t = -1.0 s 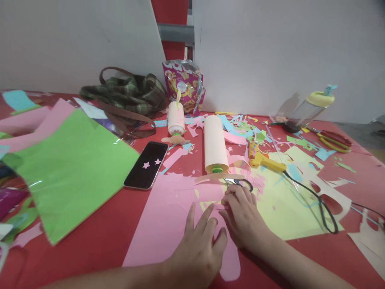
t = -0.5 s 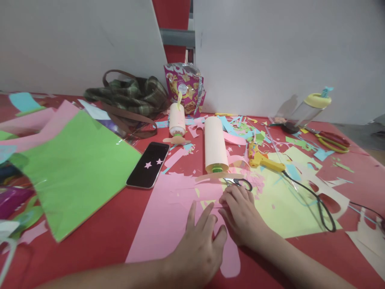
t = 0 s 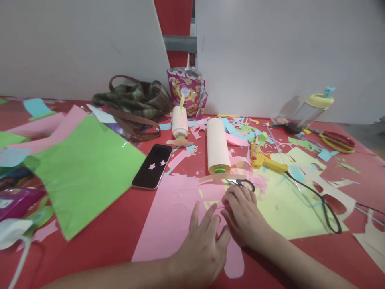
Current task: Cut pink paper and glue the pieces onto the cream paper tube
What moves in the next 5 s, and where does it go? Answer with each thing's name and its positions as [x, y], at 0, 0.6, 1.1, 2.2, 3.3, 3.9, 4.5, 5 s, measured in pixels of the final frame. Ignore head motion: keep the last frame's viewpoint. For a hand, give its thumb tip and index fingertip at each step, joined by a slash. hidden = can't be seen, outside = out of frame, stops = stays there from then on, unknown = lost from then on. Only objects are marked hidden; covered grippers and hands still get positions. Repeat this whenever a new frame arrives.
pink rounded paper strip: [233, 254] [233, 254] [226, 228] [225, 201] [223, 219] [216, 227] [218, 229] [224, 253]
left hand: [225, 246]/[227, 229] [224, 245]/[227, 231] [219, 214]/[220, 201] [223, 209]/[222, 214] [223, 212]/[226, 222] [219, 205]/[224, 217] [220, 207]/[229, 225] [232, 232]/[226, 239]
right hand: [226, 210]/[225, 207] [227, 210]/[222, 210] [231, 200]/[230, 198] [243, 186]/[239, 183] [234, 199]/[231, 200] [229, 202]/[225, 205] [230, 204]/[228, 207] [230, 219]/[231, 222]

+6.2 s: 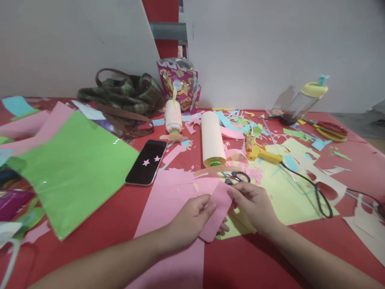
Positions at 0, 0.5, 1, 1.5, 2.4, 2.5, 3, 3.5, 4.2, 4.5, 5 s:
pink rounded paper strip: [217, 211] [217, 211] [219, 210] [218, 210] [213, 228] [213, 227] [214, 223] [216, 220] [217, 220] stops
left hand: [220, 202]/[221, 211] [220, 201]/[222, 212] [220, 203]/[222, 212] [221, 201]/[222, 212] [220, 199]/[226, 214] [219, 198]/[227, 216] [219, 200]/[219, 217] [216, 203]/[216, 218] [215, 204]/[216, 219] [217, 205]/[218, 221] [217, 204]/[221, 220]
right hand: [229, 189]/[229, 199] [230, 188]/[230, 199] [230, 187]/[230, 197] [230, 186]/[230, 196] [223, 198]/[225, 210] [223, 197]/[221, 203] [223, 202]/[216, 202] [217, 202]/[216, 196] [217, 202]/[217, 205] [216, 201]/[218, 209] [213, 201]/[211, 204]

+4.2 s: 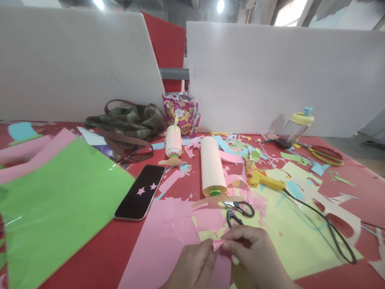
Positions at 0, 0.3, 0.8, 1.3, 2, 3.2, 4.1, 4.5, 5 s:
pink rounded paper strip: [221, 269] [222, 269] [223, 275] outside outside outside outside outside outside
left hand: [218, 246]/[219, 267] [220, 247]/[222, 270] [220, 246]/[226, 268] [223, 249]/[232, 264] [221, 242]/[223, 262] [223, 250]/[224, 274] [223, 251]/[222, 276] [223, 247]/[221, 274] [221, 243]/[224, 269]
right hand: [220, 243]/[221, 247] [220, 242]/[222, 253] [215, 243]/[213, 247] [220, 241]/[214, 246] [224, 236]/[220, 236] [227, 242]/[224, 250] [225, 244]/[224, 252] [227, 238]/[228, 248] [229, 236]/[230, 248]

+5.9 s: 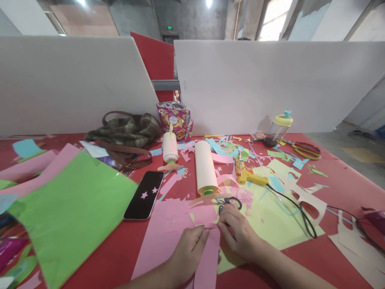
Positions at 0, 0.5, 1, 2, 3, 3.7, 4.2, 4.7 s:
pink rounded paper strip: [208, 261] [208, 270] [208, 273] [225, 229] [219, 232] stops
pink rounded paper strip: hidden hidden hidden [195, 235] [199, 226] [197, 193] [195, 199] [197, 203]
yellow hot glue gun: [247, 176] [247, 176] [247, 176] [247, 176] [250, 167] [252, 187] [246, 204] [240, 222]
left hand: [211, 228]/[213, 245] [215, 238]/[221, 252] [217, 238]/[217, 257] [199, 214]/[202, 217] [214, 211]/[219, 206] [199, 194]/[204, 188] [197, 198]/[202, 190] [198, 202]/[204, 193]
right hand: [222, 223]/[221, 231] [216, 242]/[210, 236] [222, 235]/[219, 236] [232, 203]/[237, 206] [257, 182]/[252, 168] [244, 205]/[248, 211] unknown

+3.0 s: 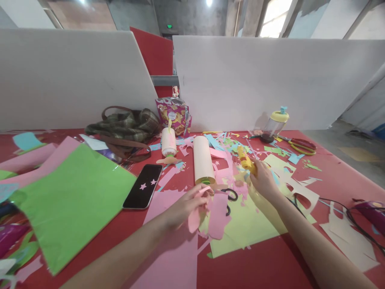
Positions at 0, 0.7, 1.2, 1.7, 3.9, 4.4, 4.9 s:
pink rounded paper strip: [195, 212] [193, 183] [192, 189] [194, 193] [195, 196] [195, 196] [193, 191]
yellow hot glue gun: [246, 161] [246, 176] [239, 192] [232, 209] [234, 199] [236, 199] [239, 199]
left hand: [209, 199]/[214, 194] [196, 184]/[201, 178] [193, 188]/[199, 181] [195, 192]/[200, 183] [198, 194]/[202, 188] [197, 193]/[202, 188] [195, 189]/[200, 183]
right hand: [253, 175]/[248, 162] [238, 193]/[242, 200] unknown

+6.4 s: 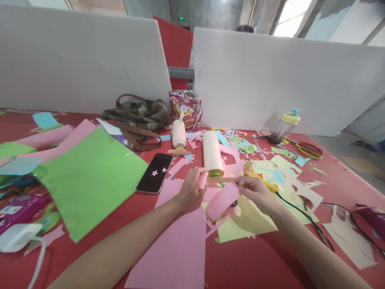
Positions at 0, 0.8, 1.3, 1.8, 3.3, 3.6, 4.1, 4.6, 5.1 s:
pink rounded paper strip: [223, 201] [215, 211] [209, 216] [204, 204] [216, 174] [216, 174] [215, 175] [213, 175] [211, 175]
pink rounded paper strip: [203, 181] [203, 181] [200, 176] [196, 173] [211, 175] [211, 176] stops
left hand: [205, 181]/[208, 174] [206, 181]/[208, 174] [202, 177]/[204, 173] [199, 174]/[200, 169] [211, 190]/[218, 178] [213, 184]/[218, 174] unknown
right hand: [239, 192]/[245, 194] [224, 196]/[227, 192] [207, 201]/[211, 194] [204, 201]/[206, 193] [218, 185]/[218, 179] [218, 187]/[219, 180] [217, 189]/[217, 180] [217, 191]/[215, 177] [216, 192]/[210, 175]

